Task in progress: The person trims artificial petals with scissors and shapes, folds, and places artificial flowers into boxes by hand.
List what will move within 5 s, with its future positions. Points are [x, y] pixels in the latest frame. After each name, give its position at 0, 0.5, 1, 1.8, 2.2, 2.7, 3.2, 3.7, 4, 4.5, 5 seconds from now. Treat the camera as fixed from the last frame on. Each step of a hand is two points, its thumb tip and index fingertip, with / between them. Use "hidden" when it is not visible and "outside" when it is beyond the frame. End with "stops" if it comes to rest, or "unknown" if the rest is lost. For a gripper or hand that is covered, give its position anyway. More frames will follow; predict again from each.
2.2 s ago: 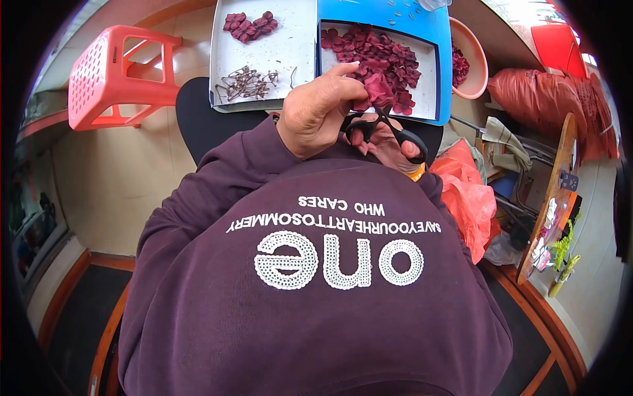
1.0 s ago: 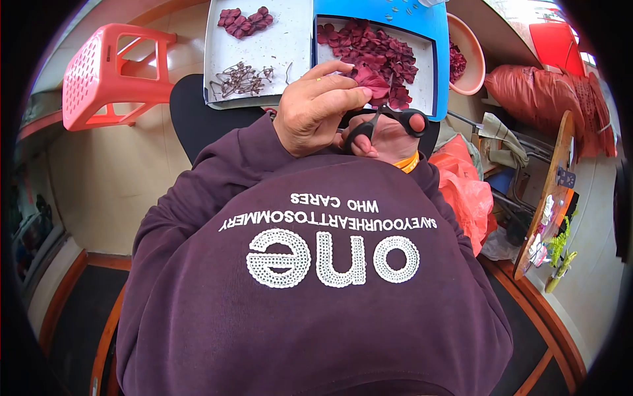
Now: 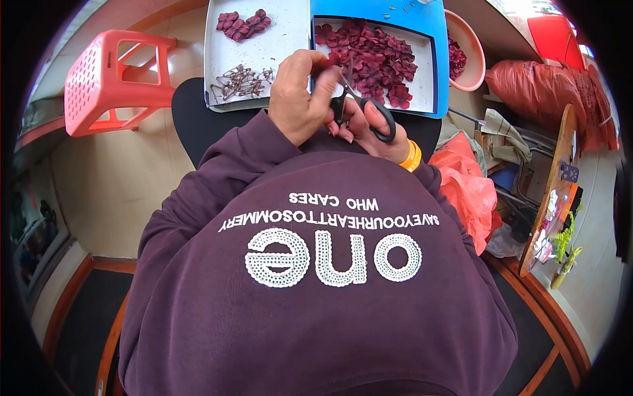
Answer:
black-handled scissors: [351, 94] [343, 98] [336, 103] [334, 103] [340, 100] [343, 96] [342, 95] [342, 97] [342, 98] [352, 100] [397, 87]
burgundy fabric flower: [324, 67] [321, 65] [313, 74] [312, 72] [320, 57] [328, 55] [326, 56] [323, 59] [325, 59] [326, 65] [344, 75]
left hand: [332, 75]/[328, 62] [318, 60]/[325, 67] [315, 59]/[325, 66] [310, 56]/[322, 65] [318, 59]/[326, 61] [328, 70]/[336, 67] [326, 70]/[335, 73] [325, 72]/[334, 75] [326, 73]/[333, 74] [323, 68]/[326, 64] [333, 81]/[338, 73]
right hand: [374, 100]/[329, 116] [351, 106]/[334, 127] [340, 111]/[335, 131] [328, 119]/[331, 125] [336, 114]/[334, 123] [341, 106]/[335, 118] [341, 106]/[337, 121] [338, 107]/[336, 121] [335, 107]/[335, 122] [363, 103]/[352, 127] [375, 94]/[366, 90]

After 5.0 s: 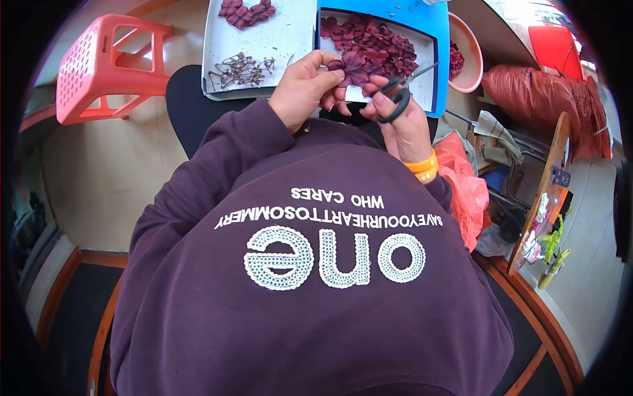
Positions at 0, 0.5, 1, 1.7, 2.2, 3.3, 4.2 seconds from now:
black-handled scissors: [404, 85] [401, 78] [400, 81] [399, 87] [402, 88] [348, 71] [341, 64]
burgundy fabric flower: [350, 69] [361, 91] [360, 94] [350, 97] [354, 98] [301, 57] [315, 57]
left hand: [338, 74]/[343, 67] [352, 84]/[361, 81] [354, 86]/[375, 85] [339, 95]/[362, 85] [348, 92]/[368, 87] [293, 50]/[301, 52] [308, 43]/[315, 55]
right hand: [381, 90]/[372, 86] [376, 92]/[378, 83] [373, 94]/[377, 83] [362, 98]/[367, 86] [367, 100]/[373, 88] [344, 89]/[353, 94] [349, 72]/[358, 80]

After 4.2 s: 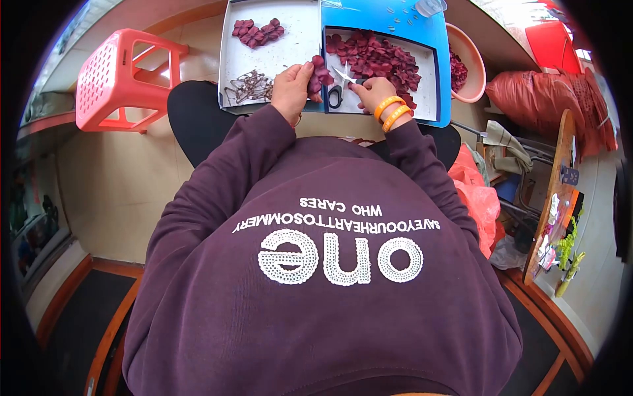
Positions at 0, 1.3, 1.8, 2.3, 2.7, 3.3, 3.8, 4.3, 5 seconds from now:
black-handled scissors: [344, 81] [328, 100] stops
burgundy fabric flower: [318, 75] [249, 67] [233, 76] [260, 77] [277, 66] [295, 63] [299, 71] [303, 80] [303, 79]
burgundy fabric flower: hidden [314, 71] [307, 58] [287, 56] stops
thin brown branched stem: hidden hidden hidden [297, 77] [295, 82] [306, 74] [313, 80] [314, 91] [322, 97]
left hand: [310, 62]/[318, 74] [239, 65]/[244, 61] [229, 75]/[230, 69] [257, 77]/[260, 72] [269, 62]/[273, 56] [296, 66]/[300, 62] [297, 69]/[299, 62] [301, 82]/[300, 68] [298, 84]/[299, 75]
right hand: [353, 88]/[362, 96] [324, 70]/[320, 68] [314, 56]/[316, 49] [300, 74]/[302, 70] [302, 75]/[301, 73] [309, 82]/[308, 78] [316, 83]/[314, 80] [318, 91]/[317, 90] [322, 93]/[321, 93]

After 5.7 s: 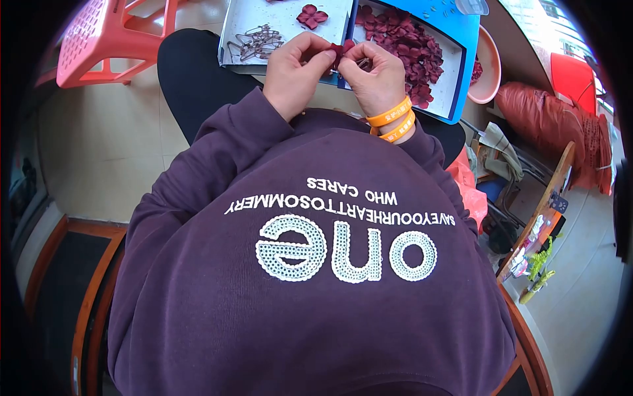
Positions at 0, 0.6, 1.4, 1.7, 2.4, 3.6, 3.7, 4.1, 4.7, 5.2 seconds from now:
burgundy fabric flower: [339, 53] [347, 53] [357, 52] [355, 53] [355, 55] [333, 60] [333, 60] [332, 64] [331, 65] [345, 61]
thin brown branched stem: [360, 65] [360, 72] [359, 83] [358, 83] [360, 85] hidden hidden hidden [348, 89] [348, 84]
left hand: [331, 57]/[335, 53] [336, 67]/[347, 54] [339, 68]/[354, 58] [337, 71]/[352, 62] [338, 73]/[352, 66] [318, 56]/[325, 54] [319, 58]/[326, 54] [323, 59]/[328, 64] [321, 58]/[327, 62] [330, 75]/[337, 66]
right hand: [345, 67]/[347, 67] [353, 53]/[351, 49] [359, 51]/[349, 42] [356, 56]/[347, 45] [357, 58]/[351, 45] [342, 65]/[340, 65] [343, 66]/[340, 67] [342, 67]/[340, 68] [341, 68]/[338, 71] [347, 64]/[343, 59]

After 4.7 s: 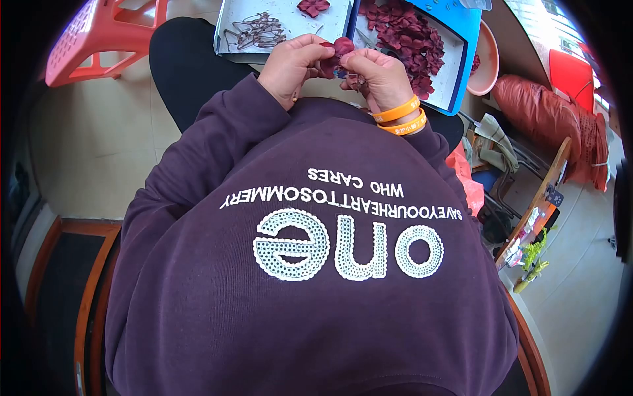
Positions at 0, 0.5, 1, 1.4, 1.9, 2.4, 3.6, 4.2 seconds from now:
burgundy fabric flower: [337, 55] [353, 52] [363, 51] [355, 54] [342, 56] [347, 62] [337, 53] [339, 52]
thin brown branched stem: [354, 80] [354, 75] hidden hidden hidden hidden [366, 75] [371, 65]
left hand: [327, 48]/[333, 52] [338, 65]/[346, 56] [333, 71]/[338, 64] [336, 37]/[345, 35] [333, 45]/[339, 46] [338, 47]/[344, 55] [330, 44]/[333, 48] [329, 44]/[331, 48]
right hand: [347, 59]/[344, 61] [355, 55]/[350, 49] [369, 52]/[363, 33] [360, 57]/[355, 39] [347, 64]/[342, 50] [354, 67]/[345, 58] [366, 65]/[364, 57] [350, 60]/[347, 58]

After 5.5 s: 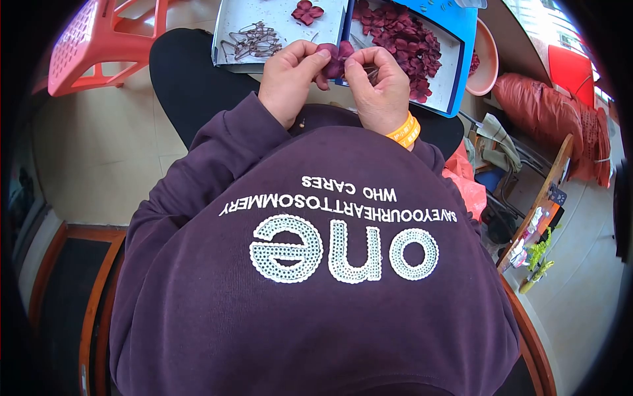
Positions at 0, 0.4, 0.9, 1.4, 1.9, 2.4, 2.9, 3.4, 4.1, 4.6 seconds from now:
burgundy fabric flower: [334, 58] [336, 62] [337, 60] [337, 62] [344, 59] [336, 59] [347, 59] [361, 62] [368, 66] [365, 67]
left hand: [322, 55]/[328, 54] [320, 55]/[327, 57] [324, 56]/[327, 56] [329, 60]/[334, 60] [337, 66]/[340, 62] [330, 61]/[334, 59] [335, 72]/[342, 63] [340, 77]/[349, 68] [347, 82]/[362, 73] [343, 82]/[357, 74]
right hand: [349, 66]/[350, 61] [354, 68]/[353, 68] [352, 67]/[351, 67] [351, 70]/[352, 70] [352, 68]/[353, 64] [348, 70]/[350, 68] [354, 71]/[353, 64] [361, 67]/[357, 58] [365, 72]/[362, 61] [364, 71]/[359, 63]

